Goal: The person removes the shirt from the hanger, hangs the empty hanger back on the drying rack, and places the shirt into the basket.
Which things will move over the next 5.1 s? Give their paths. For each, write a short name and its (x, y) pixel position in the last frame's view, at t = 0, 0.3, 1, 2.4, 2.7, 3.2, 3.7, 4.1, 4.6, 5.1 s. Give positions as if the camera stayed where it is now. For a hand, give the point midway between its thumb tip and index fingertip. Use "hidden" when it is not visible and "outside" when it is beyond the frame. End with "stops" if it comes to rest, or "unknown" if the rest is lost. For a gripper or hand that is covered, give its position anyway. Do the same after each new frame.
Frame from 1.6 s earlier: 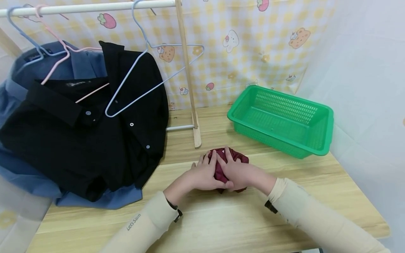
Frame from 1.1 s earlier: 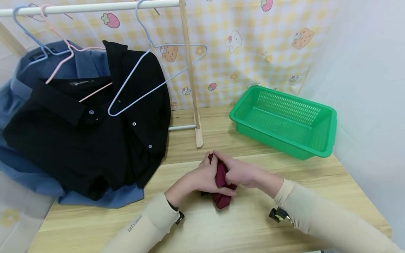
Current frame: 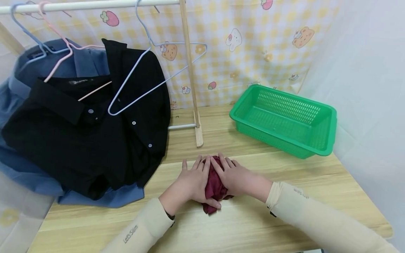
maroon shirt: (215, 183) (214, 184) (219, 187) (250, 113) (250, 119) (252, 121) (256, 124) (261, 124) stops
left hand: (214, 181) (212, 181) (207, 184) (247, 105) (246, 116) (248, 120) (248, 121) (248, 123) (245, 115) (234, 112)
right hand: (214, 180) (218, 177) (223, 185) (255, 107) (255, 115) (257, 118) (257, 122) (255, 126) (265, 123) (259, 117)

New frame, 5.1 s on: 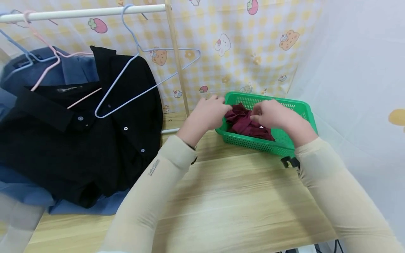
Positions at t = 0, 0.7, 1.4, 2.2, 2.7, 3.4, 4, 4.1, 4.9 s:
black button-up shirt: (82, 132) (82, 132) (82, 132) (82, 132) (82, 132) (86, 134) (88, 133) (88, 133) (89, 137)
left hand: (225, 114) (199, 142) (186, 147) (147, 126) (76, 97) (5, 98) (8, 102) (8, 102) unknown
right hand: (249, 118) (235, 152) (222, 156) (200, 120) (187, 82) (178, 77) stops

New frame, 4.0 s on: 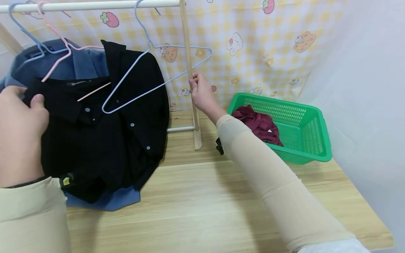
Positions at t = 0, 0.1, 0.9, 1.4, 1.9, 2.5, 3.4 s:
black button-up shirt: (95, 127) (95, 127) (95, 132) (95, 136) (108, 157) (110, 171) hidden
pink hanger: (74, 62) (74, 61) (74, 67) (75, 71) (88, 115) (117, 144) hidden

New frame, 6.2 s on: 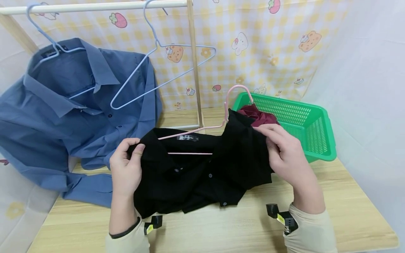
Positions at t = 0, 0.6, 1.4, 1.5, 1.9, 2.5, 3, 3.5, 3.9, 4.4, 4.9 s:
black button-up shirt: (204, 169) (204, 168) (211, 172) (212, 173) (212, 175) (214, 175) (215, 175) (218, 178) stops
pink hanger: (223, 134) (223, 131) (230, 135) (231, 135) (236, 135) (235, 137) (243, 138) (243, 135) (235, 139) (230, 141) (229, 140)
left hand: (139, 143) (134, 144) (145, 144) (148, 143) (156, 141) (156, 135) (142, 139) (151, 143) (160, 139) (169, 147) (165, 146)
right hand: (260, 133) (268, 138) (261, 124) (256, 122) (237, 124) (235, 127) (245, 125) (247, 124) (237, 127) (231, 133) (230, 134)

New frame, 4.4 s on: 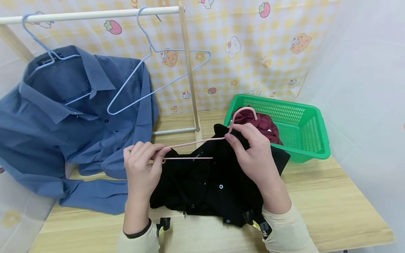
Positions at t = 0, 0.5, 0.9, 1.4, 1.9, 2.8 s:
pink hanger: (225, 142) (224, 141) (222, 142) (219, 142) (208, 142) (177, 140)
left hand: (165, 150) (161, 149) (160, 149) (157, 150) (145, 149) (106, 153)
right hand: (225, 134) (225, 135) (226, 135) (228, 137) (234, 137) (255, 145)

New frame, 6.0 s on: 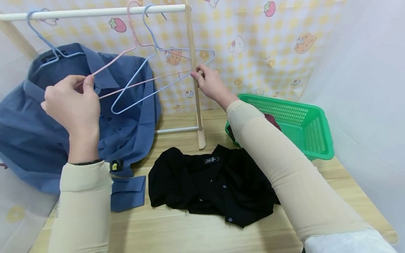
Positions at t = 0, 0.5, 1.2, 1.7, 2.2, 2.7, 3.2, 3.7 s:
left hand: (81, 72) (87, 81) (104, 87) (163, 146) (176, 167) (178, 165) (189, 164) (202, 163)
right hand: (190, 73) (190, 72) (199, 68) (243, 162) unknown

